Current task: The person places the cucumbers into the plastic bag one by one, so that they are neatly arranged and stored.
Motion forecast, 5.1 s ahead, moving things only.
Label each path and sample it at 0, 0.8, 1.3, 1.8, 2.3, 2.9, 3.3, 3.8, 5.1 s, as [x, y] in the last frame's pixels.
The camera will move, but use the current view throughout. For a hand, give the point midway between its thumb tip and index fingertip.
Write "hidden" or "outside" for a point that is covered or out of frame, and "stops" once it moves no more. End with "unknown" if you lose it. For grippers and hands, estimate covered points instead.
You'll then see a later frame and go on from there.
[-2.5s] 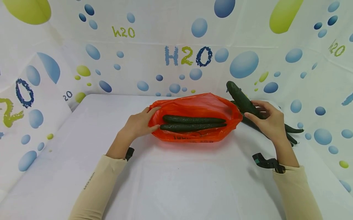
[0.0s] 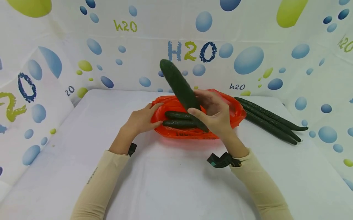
dark green cucumber: [185, 95] [187, 116] [190, 120] [193, 125] [194, 132] [195, 134] stops
right hand: [189, 101] [182, 118] [184, 120] [183, 126] [182, 132] [183, 134] [188, 135] [198, 132] [240, 107]

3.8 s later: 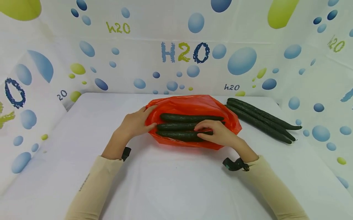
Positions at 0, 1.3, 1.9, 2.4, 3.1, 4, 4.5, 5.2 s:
dark green cucumber: [261, 126] [261, 126] [261, 126] [261, 126] [259, 125] [257, 116] [257, 111] [253, 106]
right hand: [192, 134] [233, 108] [238, 110] [243, 116] [246, 120] [250, 113] [251, 109] [249, 103]

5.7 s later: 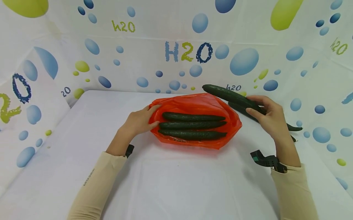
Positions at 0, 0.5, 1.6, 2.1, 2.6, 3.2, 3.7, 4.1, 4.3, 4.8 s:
dark green cucumber: [245, 103] [228, 106] [178, 117] [184, 118] [192, 122] [194, 127] stops
right hand: [243, 103] [227, 106] [175, 116] [182, 118] [192, 121] [191, 127] [192, 127] [196, 126] [200, 123] [221, 115]

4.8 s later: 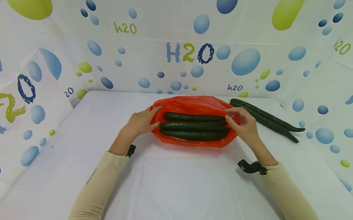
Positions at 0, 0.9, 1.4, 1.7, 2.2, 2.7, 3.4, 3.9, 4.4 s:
dark green cucumber: [266, 122] [266, 122] [266, 122] [266, 122] [265, 123] [265, 120] [261, 115] [252, 107] [243, 101]
right hand: [222, 115] [245, 108] [254, 113] [255, 118] [253, 119] [253, 118] [253, 111] [248, 105] [245, 102]

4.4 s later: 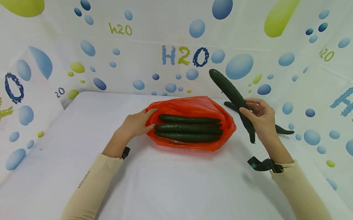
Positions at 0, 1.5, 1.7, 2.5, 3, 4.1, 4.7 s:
dark green cucumber: [239, 102] [203, 92] [198, 98] [195, 109] [192, 118] [193, 122] [193, 123]
right hand: [239, 105] [208, 101] [201, 102] [194, 109] [189, 117] [186, 122] [192, 123]

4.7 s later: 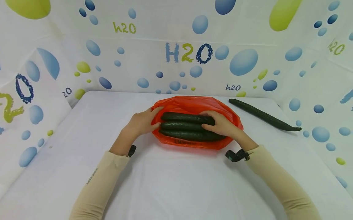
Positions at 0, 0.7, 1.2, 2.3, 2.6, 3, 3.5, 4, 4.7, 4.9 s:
dark green cucumber: [265, 116] [265, 116] [265, 116] [265, 116] [265, 116] [263, 115] [263, 115] [258, 112] [252, 103] [250, 100]
right hand: [197, 120] [206, 114] [224, 102] [249, 103] [252, 110] [252, 113] [251, 112] [249, 110] [245, 100] [244, 99]

